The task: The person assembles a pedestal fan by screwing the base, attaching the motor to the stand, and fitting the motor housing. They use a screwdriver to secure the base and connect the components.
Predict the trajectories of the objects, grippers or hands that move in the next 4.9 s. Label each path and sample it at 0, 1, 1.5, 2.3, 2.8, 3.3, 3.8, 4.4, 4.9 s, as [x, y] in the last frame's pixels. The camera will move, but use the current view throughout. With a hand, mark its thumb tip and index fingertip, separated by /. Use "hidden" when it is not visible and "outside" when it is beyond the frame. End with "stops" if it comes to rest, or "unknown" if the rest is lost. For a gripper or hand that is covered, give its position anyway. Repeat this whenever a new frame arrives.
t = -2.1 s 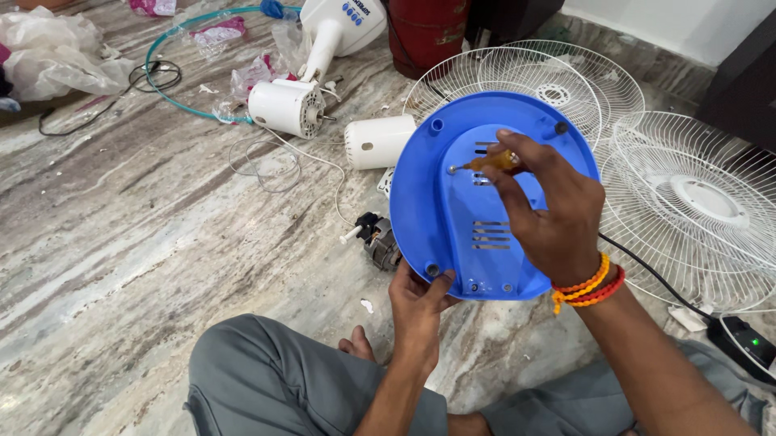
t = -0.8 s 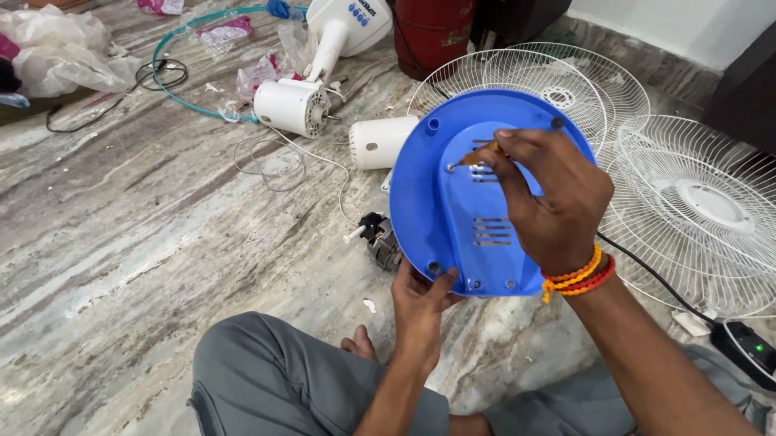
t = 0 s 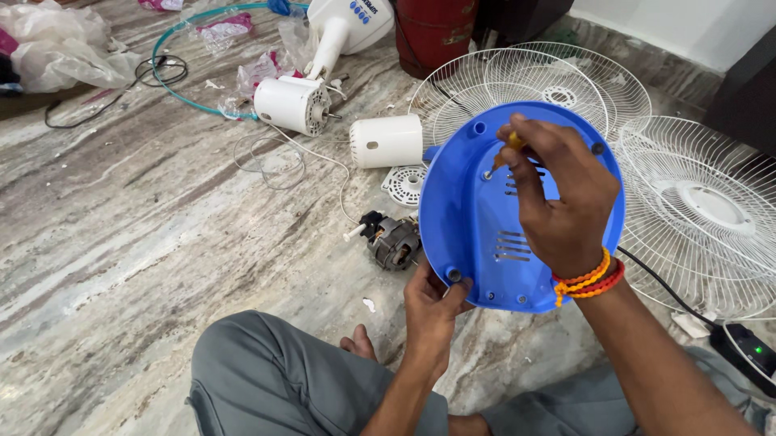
yellow-handled screwdriver: [508, 150] [626, 156] [530, 185] [570, 149] [541, 161] [539, 162] [536, 162] [536, 161] [537, 155]
left hand: [468, 280]/[460, 257] [461, 287]/[454, 258] [476, 284]/[462, 250] [440, 224]/[436, 210] [454, 229]/[454, 210] [453, 230]/[451, 211] [453, 232]/[456, 215] stops
right hand: [509, 149]/[519, 118] [613, 158]/[638, 137] [507, 198]/[535, 166] [537, 162]/[555, 157] [526, 162]/[536, 155] [521, 167]/[532, 158] [516, 168]/[529, 158] [515, 168]/[527, 158] [519, 154]/[543, 106]

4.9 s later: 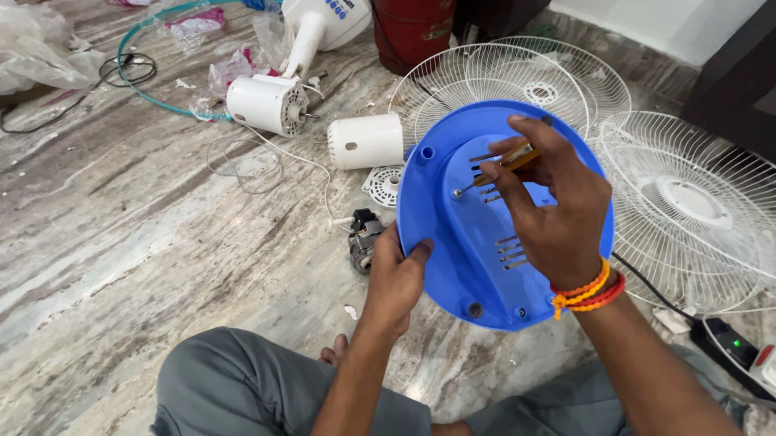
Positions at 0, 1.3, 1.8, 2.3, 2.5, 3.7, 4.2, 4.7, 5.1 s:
yellow-handled screwdriver: [509, 161] [494, 156] [488, 151] [493, 151] [494, 151] [502, 154] stops
right hand: [492, 159]/[514, 109] [504, 152]/[514, 124] [487, 140]/[509, 107] [497, 151]/[512, 108] [500, 148]/[523, 116] [489, 138]/[525, 118] [504, 163]/[527, 104] [493, 159]/[525, 120] [501, 160]/[511, 107]

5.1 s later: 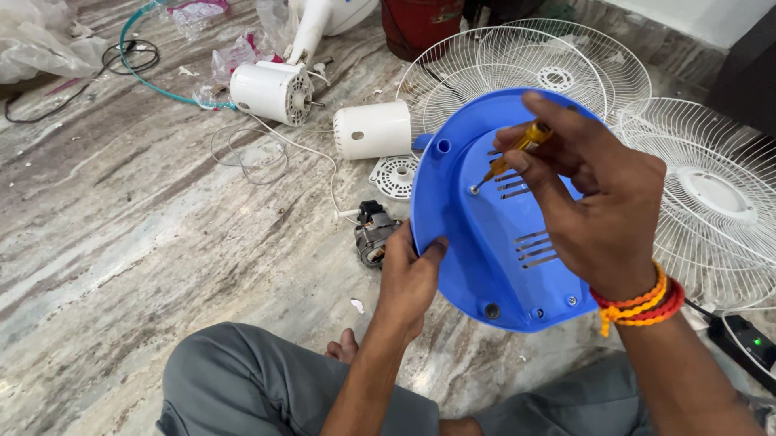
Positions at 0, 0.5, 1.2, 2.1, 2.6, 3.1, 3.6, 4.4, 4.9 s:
blue fan base with white stand: [524, 210] [521, 208] [527, 212] [522, 207] [523, 213] [529, 223] [496, 234] [486, 242] [494, 233]
yellow-handled screwdriver: [515, 153] [517, 157] [539, 151] [534, 162] [559, 186] outside [665, 272] [581, 308] [581, 308]
left hand: [447, 239]/[452, 225] [443, 237]/[447, 230] [449, 238]/[455, 225] [443, 237]/[446, 226] [447, 241]/[453, 227] [443, 242]/[450, 229] [415, 253]/[421, 250] [413, 262]/[417, 259] [424, 261]/[427, 258]
right hand: [514, 155]/[527, 98] [514, 149]/[537, 127] [523, 159]/[550, 98] [519, 153]/[542, 140] [536, 159]/[561, 161] outside [541, 268]/[554, 251] [585, 259]/[557, 264] [543, 279]/[530, 271]

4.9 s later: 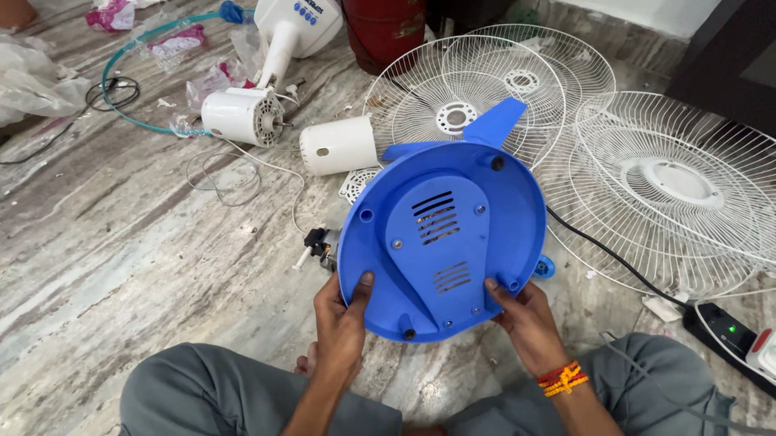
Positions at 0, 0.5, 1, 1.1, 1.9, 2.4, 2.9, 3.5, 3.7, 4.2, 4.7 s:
blue fan base with white stand: [441, 240] [435, 235] [439, 235] [438, 233] [486, 283] [480, 291] [488, 292] [496, 274] [490, 277] [485, 300] [494, 302]
bare metal fan motor: [324, 247] [324, 247] [324, 247] [324, 247] [324, 247] [324, 247] [324, 247] [324, 247] [324, 247] [324, 247] [319, 282]
left hand: [370, 274]/[376, 270] [366, 276]/[372, 271] [372, 276]/[378, 271] [373, 277]/[379, 271] [397, 288]/[427, 286] [427, 277]/[431, 276] [419, 216]/[411, 218] [391, 210]/[371, 199] [388, 212]/[367, 199] [372, 249]/[373, 226] [313, 305]/[283, 258]
right hand: [494, 282]/[484, 274] [455, 322]/[456, 311] [466, 318]/[462, 314] [466, 315]/[461, 313] [571, 254]/[546, 250] [571, 252]/[551, 254] [568, 257]/[553, 256] [582, 259]/[565, 238] [625, 235]/[618, 219] [391, 266]/[401, 204] [398, 267]/[414, 226]

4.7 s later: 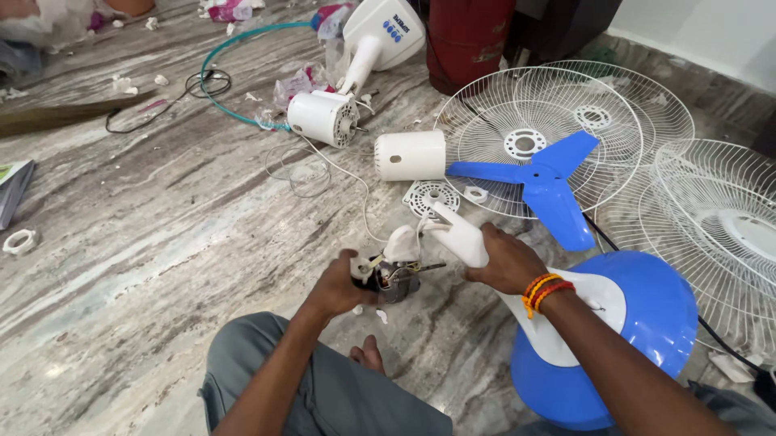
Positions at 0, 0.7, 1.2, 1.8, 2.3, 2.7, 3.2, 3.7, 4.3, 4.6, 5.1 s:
blue fan base with white stand: [576, 321] [586, 322] [591, 326] [449, 289] [479, 338] [526, 350] [526, 350] [467, 311] stops
bare metal fan motor: [388, 277] [394, 269] [389, 248] [357, 176] [437, 122] [533, 107] [598, 115] [578, 110] [569, 99] [570, 104] [562, 108]
left hand: [377, 299]/[355, 250] [386, 294]/[368, 267] [392, 252]/[363, 226] [376, 180]/[344, 126] [431, 156]/[454, 69] [514, 125]/[547, 112] [545, 145]/[607, 56] [490, 248]/[477, 190] [476, 225]/[478, 221] [481, 225]/[475, 217] [483, 224]/[470, 201]
right hand: [466, 276]/[487, 239] [481, 268]/[503, 235] [491, 255]/[520, 221] [468, 240]/[482, 206] [482, 217]/[498, 119] [482, 178]/[525, 53] [559, 184]/[622, 85] [559, 168]/[601, 83] [564, 164]/[584, 88] [570, 167]/[577, 97] [572, 171]/[571, 98]

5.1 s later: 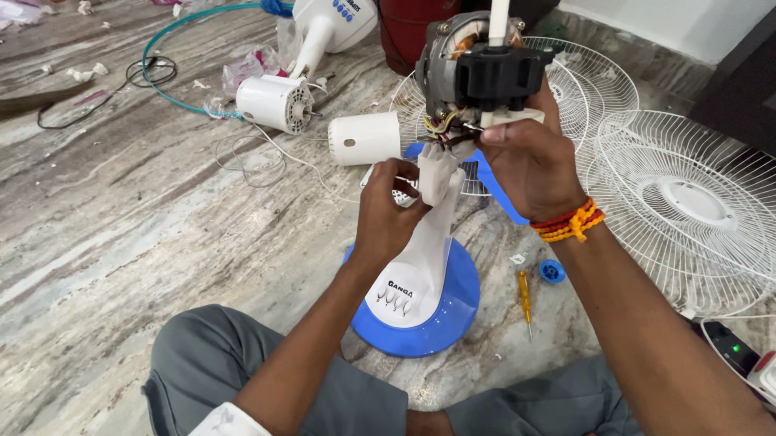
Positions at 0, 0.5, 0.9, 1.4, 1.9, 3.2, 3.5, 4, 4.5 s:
blue fan base with white stand: [412, 282] [411, 283] [409, 286] [412, 279] [414, 277] [414, 267] [425, 264] stops
bare metal fan motor: [483, 70] [475, 71] [489, 61] [493, 81] [487, 89] [528, 44] [525, 44] [542, 38] [515, 42]
left hand: [430, 197]/[415, 175] [444, 206]/[444, 164] [443, 211]/[439, 165] [455, 194]/[454, 170] [451, 199]/[451, 173] [439, 172]/[444, 158] [445, 164]/[452, 159] [472, 199]/[465, 191] [506, 198]/[499, 190]
right hand: [498, 136]/[494, 62] [498, 139]/[482, 71] [507, 125]/[500, 53] [514, 147]/[502, 83] [520, 163]/[509, 63] [560, 119]/[539, 66] [554, 122]/[533, 52] [549, 91]/[542, 37] [532, 101]/[529, 33]

